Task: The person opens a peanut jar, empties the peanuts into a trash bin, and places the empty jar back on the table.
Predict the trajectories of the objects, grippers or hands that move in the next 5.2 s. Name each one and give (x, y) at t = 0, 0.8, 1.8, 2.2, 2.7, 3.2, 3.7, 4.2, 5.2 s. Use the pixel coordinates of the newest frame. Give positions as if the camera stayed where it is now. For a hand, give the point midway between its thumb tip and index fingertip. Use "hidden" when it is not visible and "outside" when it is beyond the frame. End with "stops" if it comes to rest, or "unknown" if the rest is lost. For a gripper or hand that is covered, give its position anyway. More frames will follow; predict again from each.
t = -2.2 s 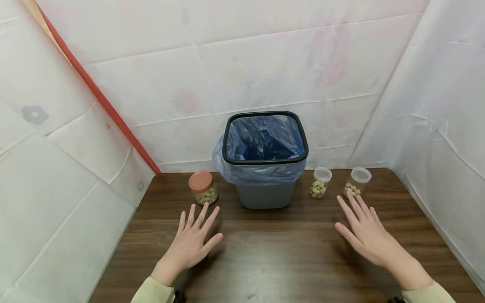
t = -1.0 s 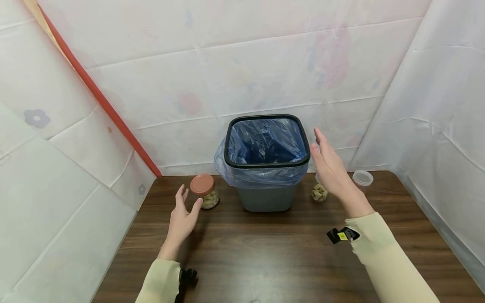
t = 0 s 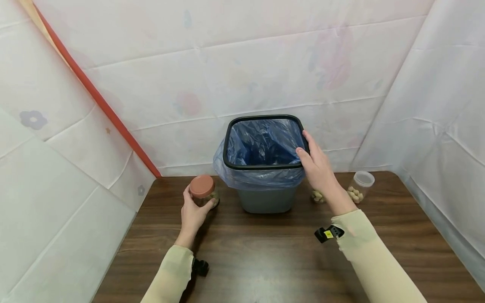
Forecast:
wide clear plastic peanut jar: (206, 198) (205, 197) (205, 201) (206, 210) (225, 228) (239, 233) (248, 236) (253, 232) (260, 238)
reddish-brown jar lid: (202, 186) (202, 186) (203, 190) (204, 198) (227, 213) (246, 222) (258, 228) (263, 225) (272, 234)
left hand: (195, 192) (198, 191) (199, 196) (201, 204) (222, 219) (240, 227) (248, 233) (252, 230) (258, 238)
right hand: (295, 138) (297, 140) (298, 140) (298, 139) (297, 140) (298, 139) (302, 142) (300, 185) (268, 223)

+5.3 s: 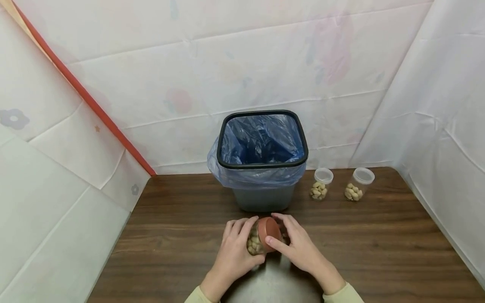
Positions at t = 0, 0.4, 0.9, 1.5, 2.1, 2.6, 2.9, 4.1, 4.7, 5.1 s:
right hand: (264, 225) (262, 230) (262, 230) (262, 231) (262, 236) (261, 240) (261, 240) (270, 221) (268, 223) (267, 225)

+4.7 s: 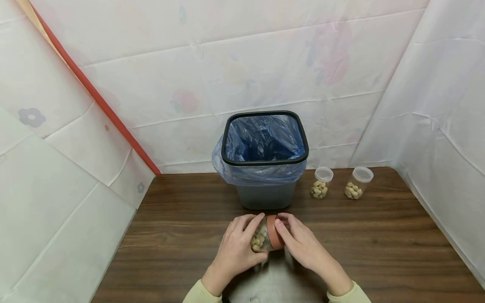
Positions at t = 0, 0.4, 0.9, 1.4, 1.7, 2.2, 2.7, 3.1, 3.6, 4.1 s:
right hand: (270, 219) (269, 220) (267, 223) (267, 224) (267, 225) (266, 225) (265, 230) stops

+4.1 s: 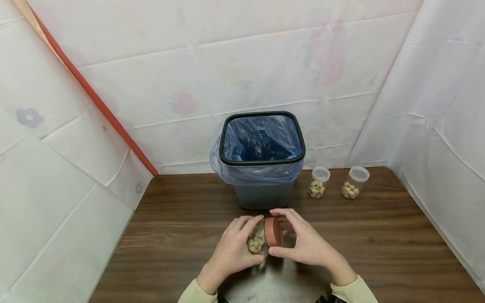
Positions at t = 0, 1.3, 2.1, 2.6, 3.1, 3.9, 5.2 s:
right hand: (264, 230) (268, 220) (266, 225) (265, 226) (265, 228) (265, 230) (271, 218)

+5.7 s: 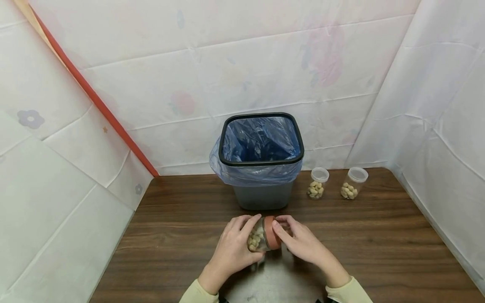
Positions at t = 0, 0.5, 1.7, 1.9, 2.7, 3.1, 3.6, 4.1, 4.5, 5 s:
wide clear plastic peanut jar: (258, 237) (258, 237) (258, 237) (258, 237) (242, 221) stops
reddish-brown jar lid: (273, 232) (273, 233) (276, 233) (276, 232) (288, 224) (288, 228) stops
left hand: (256, 235) (256, 235) (256, 236) (256, 236) (238, 221) (234, 217) stops
right hand: (267, 222) (266, 227) (267, 230) (267, 230) (277, 223) (278, 227) (280, 231) (279, 232) (279, 232) (282, 222)

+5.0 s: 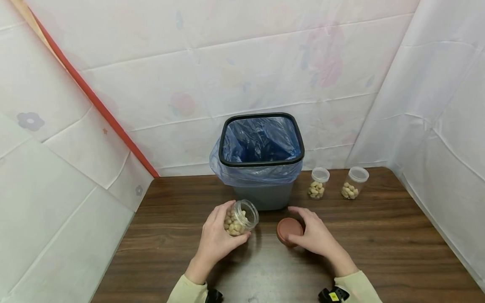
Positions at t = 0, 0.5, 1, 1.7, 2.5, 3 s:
wide clear plastic peanut jar: (240, 219) (237, 217) (238, 217) (226, 213) (196, 176) (202, 145)
left hand: (236, 219) (233, 218) (233, 218) (222, 214) (192, 176) (198, 145)
right hand: (282, 222) (301, 184) (300, 140) (288, 138) stops

